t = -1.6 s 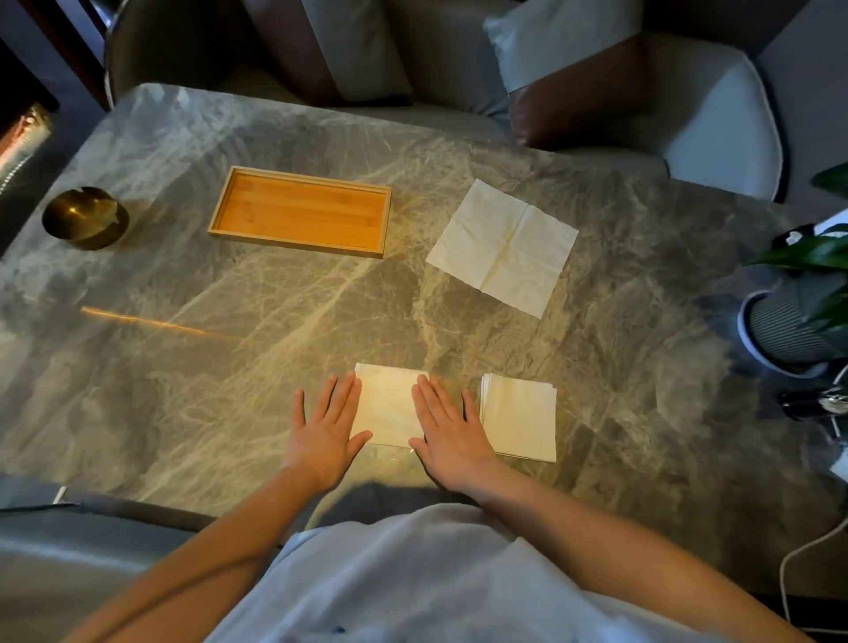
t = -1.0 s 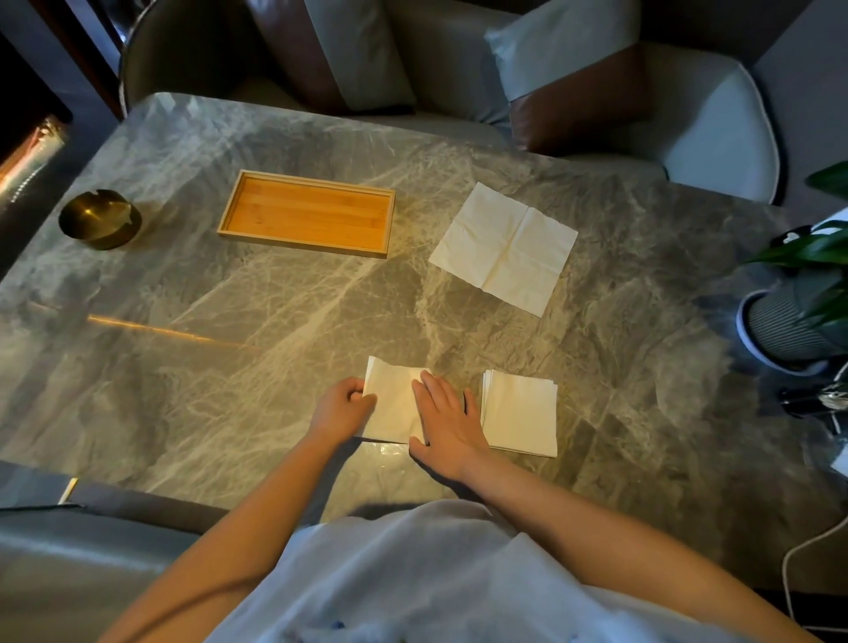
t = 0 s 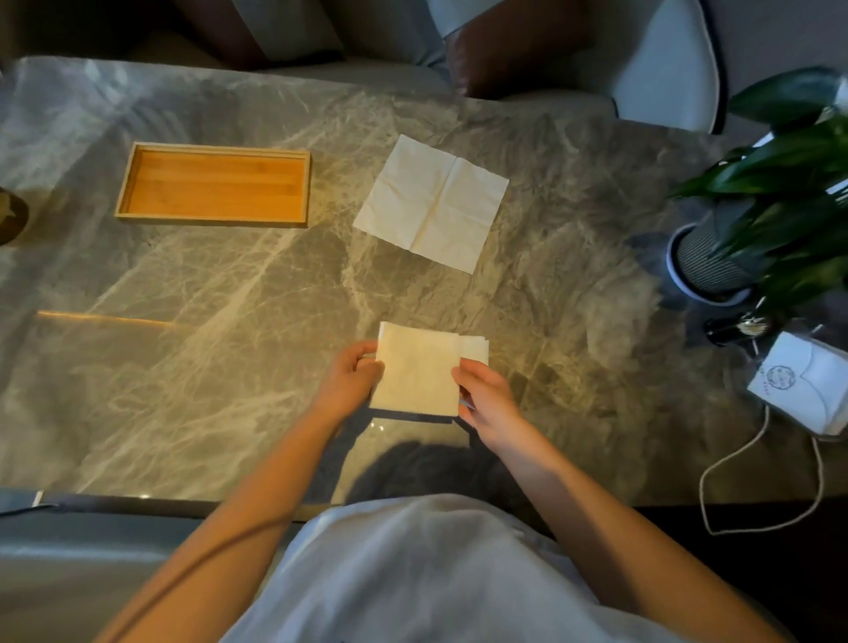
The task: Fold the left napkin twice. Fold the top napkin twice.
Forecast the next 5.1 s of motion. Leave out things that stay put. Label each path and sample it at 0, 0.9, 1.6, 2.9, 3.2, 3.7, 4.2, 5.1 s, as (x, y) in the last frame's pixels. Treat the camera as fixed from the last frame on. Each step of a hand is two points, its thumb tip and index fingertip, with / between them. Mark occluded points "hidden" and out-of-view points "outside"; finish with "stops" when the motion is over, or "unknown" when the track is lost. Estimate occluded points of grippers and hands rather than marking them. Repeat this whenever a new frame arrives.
white paper napkin: (417, 370) (455, 370) stops
white paper napkin: (432, 203) (432, 203) (432, 203) (432, 205) (424, 231) (428, 265) (438, 269) (435, 288)
left hand: (374, 369)/(392, 353) (415, 376)/(414, 351) (408, 375)/(406, 358) (394, 265)/(384, 225) (380, 278)/(373, 254) (369, 309)/(372, 280) (374, 316)/(378, 282) (368, 296)/(365, 304)
right hand: (453, 374)/(445, 364) (491, 374)/(481, 366) (494, 372)/(494, 358) (470, 280)/(471, 250) (478, 286)/(475, 271) (497, 300)/(493, 295) (501, 299)/(499, 299) (497, 301)/(503, 309)

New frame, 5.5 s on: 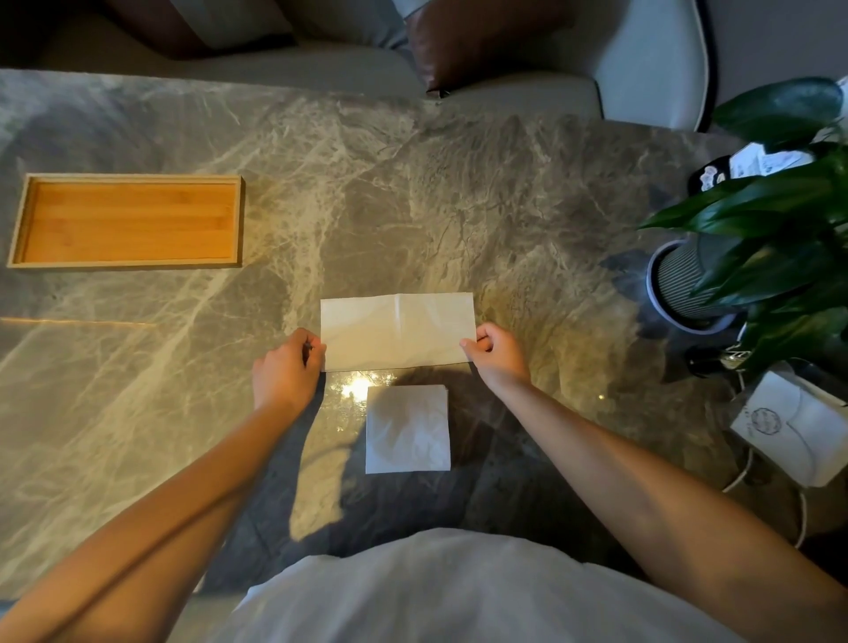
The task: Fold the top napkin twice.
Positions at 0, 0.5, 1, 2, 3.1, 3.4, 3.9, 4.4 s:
white paper napkin: (399, 331) (398, 326) (398, 329) (399, 296) (398, 309) (400, 313) (400, 319) (395, 323)
left hand: (317, 343)/(317, 353) (374, 361)/(380, 331) (331, 362)/(332, 336) (359, 337)/(387, 297) (364, 330)/(357, 325) (358, 333)/(356, 329) (367, 346)/(356, 323) (367, 353)/(359, 314)
right hand: (463, 340)/(471, 347) (409, 355)/(396, 322) (458, 351)/(458, 331) (430, 352)/(425, 336) (426, 324)/(424, 318) (428, 326)/(427, 319) (423, 341)/(431, 329) (423, 345)/(438, 343)

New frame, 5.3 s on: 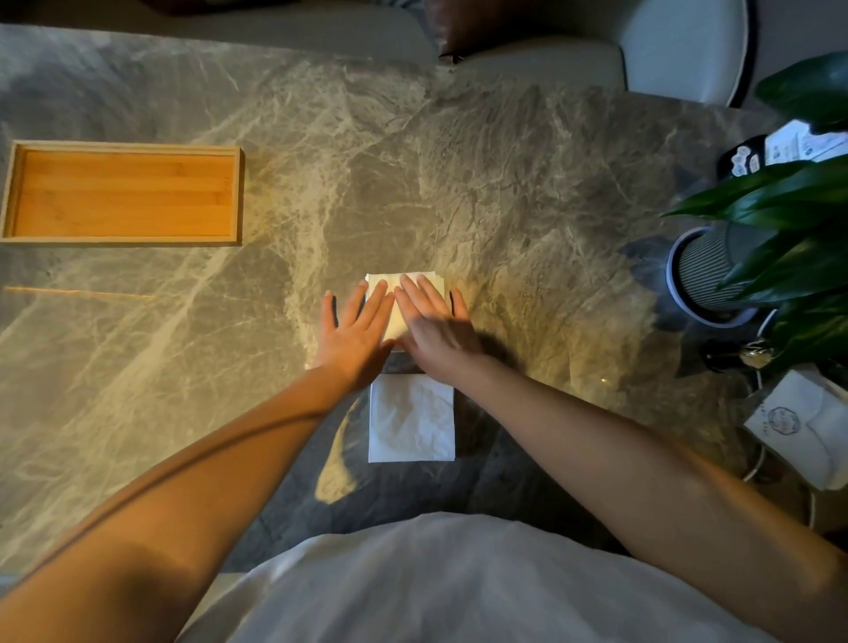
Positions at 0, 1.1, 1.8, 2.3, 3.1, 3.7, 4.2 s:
white paper napkin: (403, 305) (405, 314) (406, 313) (414, 328) (415, 419) stops
left hand: (392, 341)/(387, 292) (381, 322)/(379, 317) (381, 313)/(357, 299) (377, 329)/(393, 308) (369, 421)/(382, 393) (362, 423)/(365, 393) (369, 435)/(383, 404)
right hand: (397, 335)/(401, 287) (430, 338)/(428, 289) (433, 342)/(427, 290) (449, 320)/(444, 313) (459, 393)/(445, 391) (457, 397)/(446, 389) (444, 396)/(445, 376)

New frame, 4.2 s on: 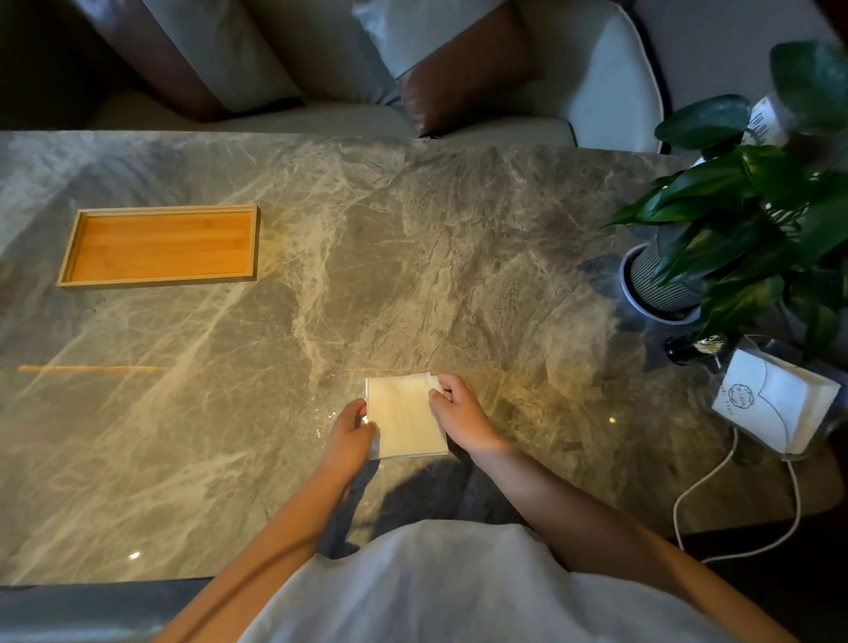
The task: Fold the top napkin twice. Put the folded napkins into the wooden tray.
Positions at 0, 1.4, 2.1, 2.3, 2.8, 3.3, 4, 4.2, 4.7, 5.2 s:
stack of folded white napkins: (405, 418) (411, 414) (376, 389) (338, 381) (220, 311) (192, 244) (188, 230) (194, 230) stops
left hand: (367, 429)/(380, 403) (393, 418)/(400, 410) (353, 400)/(362, 382) (306, 390)/(317, 373) (191, 327)/(194, 305) (159, 232)/(182, 239) (165, 214)/(168, 218) (171, 213)/(171, 217) (165, 215)/(165, 224) (162, 217)/(169, 229)
right hand: (433, 392)/(434, 379) (424, 438)/(413, 394) (406, 395)/(399, 392) (375, 385)/(368, 381) (276, 307)/(257, 308) (247, 223)/(222, 239) (237, 208)/(214, 220) (238, 210)/(219, 221) (242, 216)/(233, 232) (252, 223)/(236, 240)

